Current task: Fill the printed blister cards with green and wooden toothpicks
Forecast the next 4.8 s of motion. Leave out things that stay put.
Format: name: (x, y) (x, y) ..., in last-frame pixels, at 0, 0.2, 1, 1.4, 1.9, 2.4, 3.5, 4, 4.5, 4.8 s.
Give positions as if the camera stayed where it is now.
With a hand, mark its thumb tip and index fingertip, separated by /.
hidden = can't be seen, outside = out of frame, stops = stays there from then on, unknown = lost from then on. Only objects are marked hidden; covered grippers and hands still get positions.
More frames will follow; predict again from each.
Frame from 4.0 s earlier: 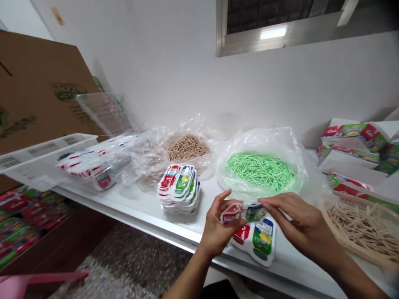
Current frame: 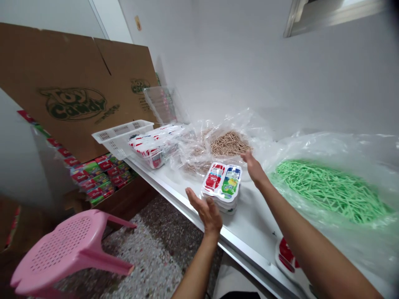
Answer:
red and green printed twin pouch: (293, 259) (293, 259) (293, 259) (297, 253) (295, 241) (306, 271) (261, 199) (275, 210) (291, 249) (302, 269)
left hand: (207, 197)/(189, 189) (219, 188)/(200, 179) (284, 234)/(271, 223) (287, 237)/(282, 227) (304, 227)/(293, 226) (351, 275)/(341, 270) (287, 173)/(277, 173) (299, 174)/(293, 178) (332, 239)/(314, 237) (356, 275)/(344, 268)
right hand: (246, 154)/(239, 156) (223, 155)/(223, 165) (281, 173)/(275, 176) (331, 229)/(320, 230) (335, 240)/(327, 237) (361, 278)/(355, 283) unknown

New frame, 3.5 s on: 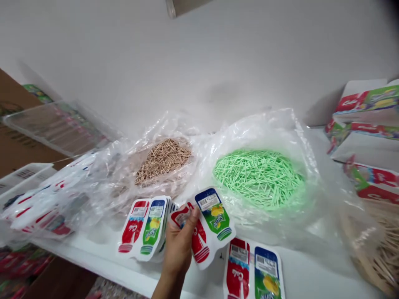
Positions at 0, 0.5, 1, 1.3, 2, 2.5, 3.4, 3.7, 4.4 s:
red and green printed twin pouch: (206, 226) (222, 222) outside outside outside outside outside (244, 298) (216, 246)
left hand: (201, 211)/(197, 206) (219, 199)/(219, 200) outside outside outside outside outside outside/(253, 292) (224, 246)/(221, 246)

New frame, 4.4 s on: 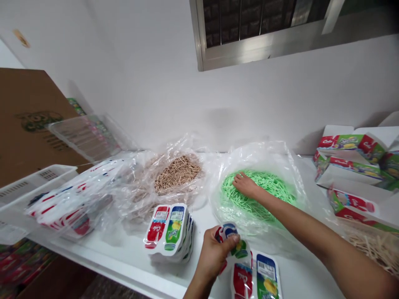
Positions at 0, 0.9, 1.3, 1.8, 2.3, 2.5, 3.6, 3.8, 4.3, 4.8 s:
red and green printed twin pouch: (231, 241) (262, 177) (249, 179) (246, 179) (250, 225) (254, 244) outside outside outside outside
bunch of green toothpicks: hidden hidden (263, 195) (258, 197) (275, 224) (273, 243) (267, 249) (268, 250) (269, 253) (270, 253)
left hand: (239, 237)/(235, 240) (263, 175)/(263, 183) (246, 174)/(248, 177) (247, 176)/(248, 182) (258, 230)/(252, 241) (260, 250)/(255, 259) (276, 272)/(276, 272) (278, 273)/(276, 273) (280, 277)/(281, 275) (280, 277)/(283, 277)
right hand: (237, 185)/(235, 186) (261, 199)/(261, 202) (267, 180)/(256, 181) (261, 202)/(261, 203) (280, 235)/(277, 237) (281, 261)/(286, 264) (275, 253)/(280, 263) (278, 257)/(282, 262) (277, 258)/(276, 262) (277, 258)/(275, 262)

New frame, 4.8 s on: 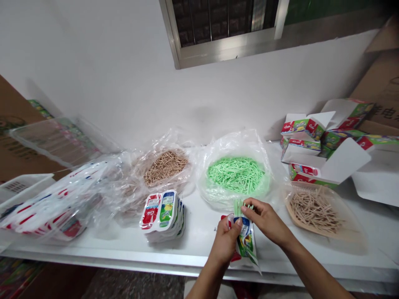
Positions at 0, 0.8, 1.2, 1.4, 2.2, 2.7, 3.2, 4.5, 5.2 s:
red and green printed twin pouch: (242, 238) (242, 241) (244, 244) (244, 241) (236, 215) (246, 212) (244, 208) (241, 202) (309, 167)
left hand: (243, 220)/(247, 221) (244, 222)/(246, 228) (246, 226)/(248, 232) (245, 224)/(246, 231) (241, 209)/(242, 204) (242, 204)/(243, 199) (245, 207)/(243, 213) (238, 197)/(238, 203) (305, 167)/(308, 172)
right hand: (242, 209)/(242, 213) (246, 208)/(248, 213) (248, 203)/(248, 214) (248, 205)/(245, 208) (250, 185)/(246, 177) (268, 203)/(264, 208) (308, 201)/(305, 196) (311, 192)/(308, 193) (309, 198)/(302, 194)

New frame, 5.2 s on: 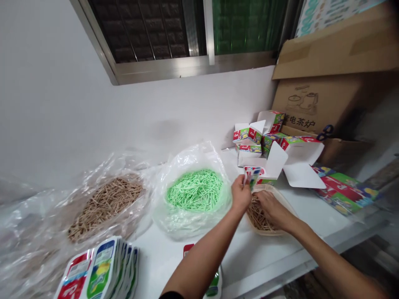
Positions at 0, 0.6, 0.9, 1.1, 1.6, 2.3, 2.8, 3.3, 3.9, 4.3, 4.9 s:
red and green printed twin pouch: (251, 177) (240, 184) (225, 192) (218, 191) (221, 194) (198, 240) (193, 246) (207, 278) (198, 297) (201, 294) (197, 292)
bunch of wooden toothpicks: hidden (258, 198) (248, 199) (252, 197) (236, 212) (204, 228) (194, 236) (201, 244) (190, 237) stops
left hand: (248, 177)/(252, 181) (234, 183)/(237, 186) (219, 189)/(222, 192) (213, 191)/(217, 192) (217, 194)/(222, 200) (203, 236)/(203, 242) (195, 245)/(198, 240) (203, 258)/(206, 257) (194, 250)/(203, 250) (196, 248)/(204, 244) (195, 248)/(200, 256)
right hand: (259, 204)/(254, 201) (254, 195)/(249, 194) (249, 200)/(244, 200) (255, 201)/(250, 201) (247, 215)/(241, 217) (214, 235)/(204, 222) (201, 247)/(198, 242) (206, 253)/(190, 236) (193, 239)/(198, 245) (196, 239)/(200, 245) (192, 240)/(191, 245)

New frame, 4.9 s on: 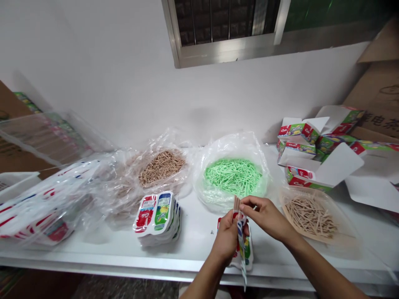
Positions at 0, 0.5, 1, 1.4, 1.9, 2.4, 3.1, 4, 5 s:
red and green printed twin pouch: (242, 245) (239, 245) (243, 249) (240, 245) (242, 247) (248, 255) (246, 224) (221, 231) (198, 224)
left hand: (242, 213)/(244, 222) (242, 212)/(244, 221) (242, 212)/(246, 220) (242, 214)/(247, 222) (243, 216)/(250, 227) (242, 218)/(248, 227) (243, 220)/(244, 217) (218, 231)/(217, 230) (165, 256)/(164, 249)
right hand: (242, 206)/(239, 211) (243, 207)/(241, 211) (245, 211)/(247, 215) (240, 207)/(238, 213) (240, 207)/(237, 210) (245, 212)/(245, 218) (254, 198)/(249, 199) (235, 233)/(230, 229) (203, 210)/(203, 215)

